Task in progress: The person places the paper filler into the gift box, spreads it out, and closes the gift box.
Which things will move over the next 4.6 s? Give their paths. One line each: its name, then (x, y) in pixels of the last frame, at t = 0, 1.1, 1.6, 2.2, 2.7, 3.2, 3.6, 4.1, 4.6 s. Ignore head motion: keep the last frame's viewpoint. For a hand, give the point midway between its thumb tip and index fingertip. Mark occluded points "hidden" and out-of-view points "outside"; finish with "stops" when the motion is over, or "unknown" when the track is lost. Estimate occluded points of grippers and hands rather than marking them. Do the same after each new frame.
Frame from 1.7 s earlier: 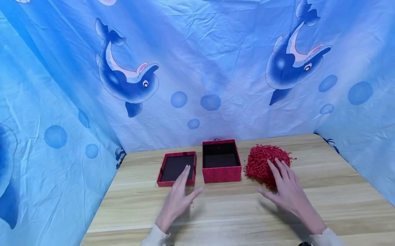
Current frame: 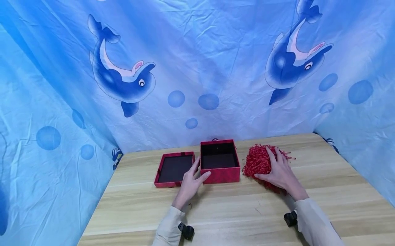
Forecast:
red shredded paper filler: (264, 165) (265, 163) (263, 161) (260, 157) (255, 151) (244, 146) (233, 144) (222, 146) (218, 149)
right hand: (260, 161) (265, 163) (266, 161) (264, 156) (259, 150) (247, 145) (236, 144) (224, 146) (218, 148)

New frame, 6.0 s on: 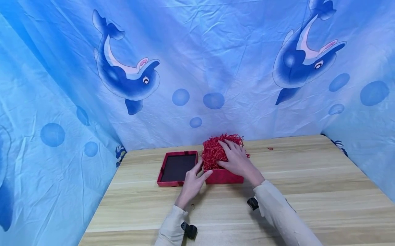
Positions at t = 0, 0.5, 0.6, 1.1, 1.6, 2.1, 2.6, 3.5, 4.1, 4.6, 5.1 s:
right hand: (215, 152) (213, 153) (213, 153) (220, 154) (218, 166) (212, 170) (220, 157) (217, 173) (225, 157) (219, 173) (220, 166)

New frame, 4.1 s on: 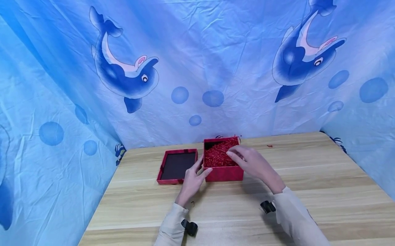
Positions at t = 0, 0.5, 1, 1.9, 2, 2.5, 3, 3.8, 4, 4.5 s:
right hand: (224, 155) (219, 171) (220, 164) (222, 155) (221, 157) (217, 161) (217, 151) (217, 154) (214, 151) (206, 165)

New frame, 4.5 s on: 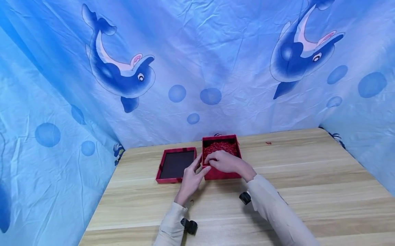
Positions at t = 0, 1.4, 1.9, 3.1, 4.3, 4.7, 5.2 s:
left hand: (203, 160) (202, 160) (202, 160) (202, 160) (200, 160) (184, 163) (166, 169)
right hand: (204, 164) (217, 162) (212, 155) (208, 152) (216, 153) (212, 172) (200, 181)

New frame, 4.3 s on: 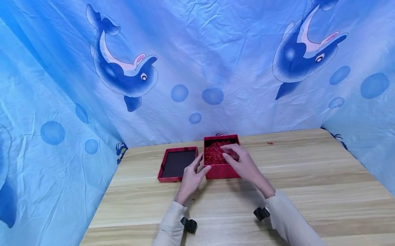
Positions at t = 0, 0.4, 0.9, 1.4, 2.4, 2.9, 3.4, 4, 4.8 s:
left hand: (202, 159) (186, 163) (169, 168) (158, 172) (158, 174) (159, 174) (160, 173) (158, 172) (156, 169)
right hand: (218, 153) (214, 172) (202, 180) (192, 180) (187, 172) (187, 170) (187, 170) (187, 168) (187, 166)

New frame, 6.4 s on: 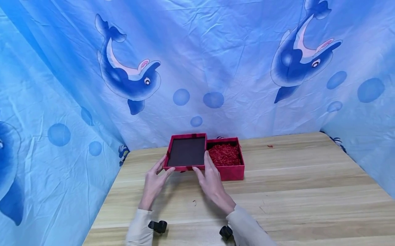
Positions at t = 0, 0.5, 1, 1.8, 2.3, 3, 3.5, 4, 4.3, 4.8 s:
red gift box lid: (186, 152) (195, 151) (202, 148) (214, 148) (219, 147) (221, 147) (221, 143) (221, 136) stops
left hand: (166, 163) (175, 161) (182, 158) (195, 156) (200, 157) (203, 156) (201, 152) (201, 148) (199, 144) (195, 142)
right hand: (196, 160) (205, 158) (213, 156) (226, 155) (232, 153) (235, 153) (234, 148) (235, 138) (234, 139) (241, 133)

